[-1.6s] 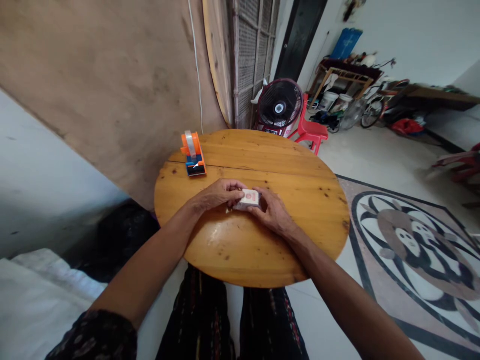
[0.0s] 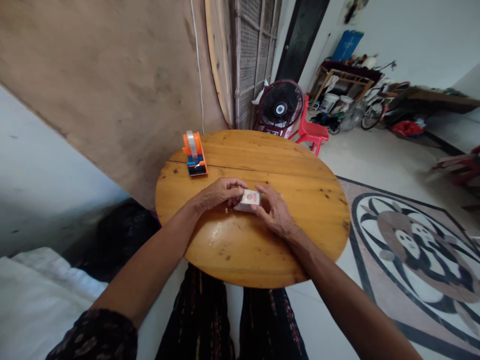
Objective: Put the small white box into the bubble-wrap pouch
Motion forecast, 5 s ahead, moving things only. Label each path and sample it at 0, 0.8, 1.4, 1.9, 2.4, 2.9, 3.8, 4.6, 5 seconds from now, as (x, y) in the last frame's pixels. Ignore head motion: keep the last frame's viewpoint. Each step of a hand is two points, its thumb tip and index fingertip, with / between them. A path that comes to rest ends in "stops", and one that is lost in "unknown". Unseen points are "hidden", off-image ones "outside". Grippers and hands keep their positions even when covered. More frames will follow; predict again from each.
pink bubble-wrap pouch: (248, 203) (248, 204) (251, 206) (252, 206) (253, 207) (254, 208) (256, 200) (258, 189) (263, 190)
left hand: (245, 192)/(248, 191) (246, 195)/(248, 194) (248, 199)/(249, 197) (249, 201)/(251, 197) (250, 202)/(251, 192) (251, 210)/(256, 186) (252, 210)/(258, 179) (251, 204)/(251, 180) (253, 203)/(245, 198)
right hand: (253, 206)/(255, 187) (256, 200)/(256, 193) (260, 197)/(257, 196) (260, 197)/(257, 198) (263, 195)/(260, 196) (262, 197)/(258, 198) (271, 185)/(270, 187) (275, 164)/(275, 171) (282, 159)/(280, 164)

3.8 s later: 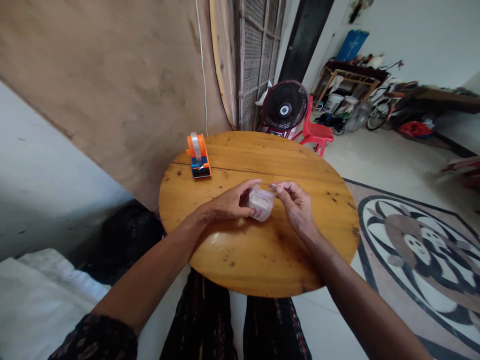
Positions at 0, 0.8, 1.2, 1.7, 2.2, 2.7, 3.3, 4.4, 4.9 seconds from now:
pink bubble-wrap pouch: (261, 204) (263, 192) (268, 193) (268, 195) (265, 196) (260, 196) (257, 199) (260, 203) (264, 198)
left hand: (257, 215)/(263, 182) (255, 208)/(256, 183) (258, 207)/(250, 202) (259, 208)/(244, 208) (259, 200)/(262, 194) (255, 195)/(258, 190) (251, 204)/(265, 191) (251, 206)/(260, 182) (254, 200)/(257, 182)
right hand: (277, 189)/(276, 191) (282, 167)/(280, 174) (289, 161)/(286, 167) (290, 161)/(289, 166) (293, 158)/(287, 165) (270, 181)/(273, 190) (258, 184)/(268, 193) (264, 186)/(265, 179) (278, 171)/(278, 181)

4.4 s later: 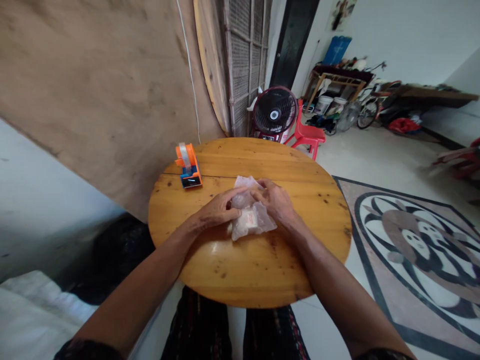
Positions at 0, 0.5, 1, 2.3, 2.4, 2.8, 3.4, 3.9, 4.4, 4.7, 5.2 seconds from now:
pink bubble-wrap pouch: (251, 210) (254, 205) (253, 205) (254, 199) (253, 198) (252, 201) (248, 197) stops
left hand: (240, 214)/(249, 189) (243, 207)/(246, 189) (244, 208)/(236, 208) (232, 196)/(229, 199) (231, 196)/(229, 199) (237, 196)/(235, 197) (217, 185)/(216, 193) (216, 182)/(213, 188) (224, 190)/(224, 195) (230, 196)/(236, 196) (237, 201)/(240, 201)
right hand: (254, 192)/(255, 185) (266, 177)/(267, 187) (256, 186)/(257, 191) (260, 182)/(259, 187) (260, 182)/(259, 188) (254, 190)/(252, 193) (263, 179)/(263, 185) (265, 179)/(268, 184) (264, 181)/(268, 186) (268, 178)/(270, 178) (265, 180)/(265, 179)

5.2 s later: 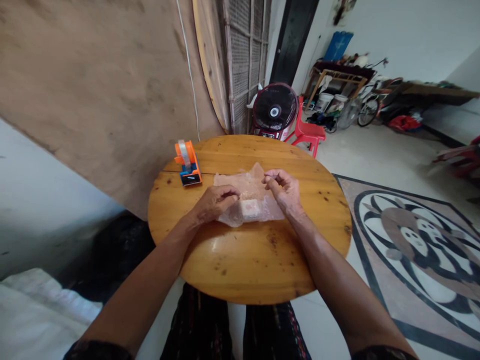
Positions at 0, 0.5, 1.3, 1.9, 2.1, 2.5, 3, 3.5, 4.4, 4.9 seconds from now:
small white box with red logo: (251, 209) (251, 209) (251, 209) (251, 209) (251, 209) (249, 208) (254, 201) (255, 201) (295, 207) (298, 205)
pink bubble-wrap pouch: (247, 196) (245, 206) (247, 213) (244, 212) (245, 211) (244, 212) (241, 208) (242, 215) (243, 215) (240, 212)
left hand: (237, 198)/(240, 198) (234, 208)/(240, 216) (232, 211)/(235, 212) (229, 211)/(241, 205) (231, 211)/(241, 206) (229, 213)/(245, 193) (228, 214)/(243, 194) (241, 216)/(250, 192) (245, 224)/(248, 193) (244, 224)/(248, 187)
right hand: (265, 177)/(265, 176) (258, 187)/(255, 190) (261, 191)/(255, 188) (263, 195)/(256, 192) (261, 195)/(253, 190) (247, 218)/(239, 197) (253, 209)/(251, 199) (258, 209)/(246, 194) (296, 203)/(292, 190) unknown

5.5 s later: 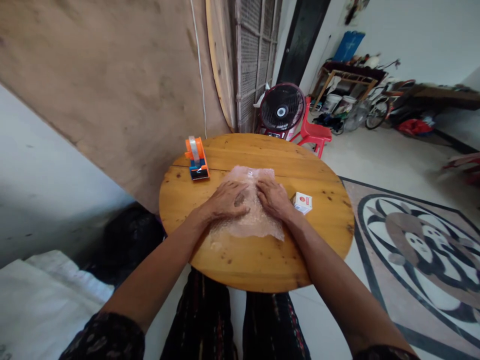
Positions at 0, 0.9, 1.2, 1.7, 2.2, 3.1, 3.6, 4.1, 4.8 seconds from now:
small white box with red logo: (302, 203) (302, 203) (302, 203) (302, 203) (289, 211) (243, 237) (258, 198) (248, 197) (249, 198)
pink bubble-wrap pouch: (249, 203) (247, 204) (247, 205) (248, 203) (245, 204) (236, 198) (244, 203) stops
right hand: (258, 192)/(254, 185) (261, 190)/(254, 184) (261, 190)/(255, 184) (261, 192)/(256, 185) (278, 199)/(273, 186) (246, 252)/(237, 230) (254, 206)/(256, 199) (247, 207)/(240, 186) (253, 207)/(246, 189)

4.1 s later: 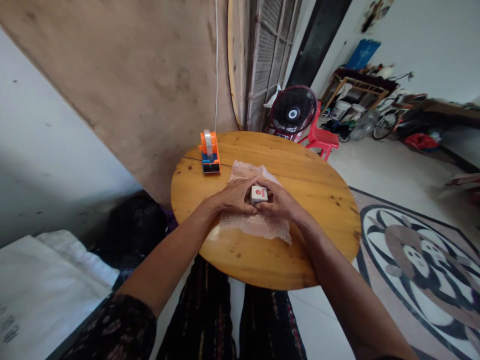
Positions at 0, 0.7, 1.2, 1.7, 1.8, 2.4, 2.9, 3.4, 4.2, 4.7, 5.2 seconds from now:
pink bubble-wrap pouch: (255, 200) (255, 201) (256, 202) (257, 203) (256, 203) (258, 202) (263, 202) (266, 208) (265, 192) (266, 191) (262, 188)
right hand: (258, 205)/(252, 183) (264, 205)/(258, 187) (264, 204)/(258, 186) (264, 203)/(258, 187) (264, 203)/(257, 191) (264, 204)/(257, 191) (265, 202)/(258, 187) (277, 186)/(269, 170) (284, 177)/(271, 168) unknown

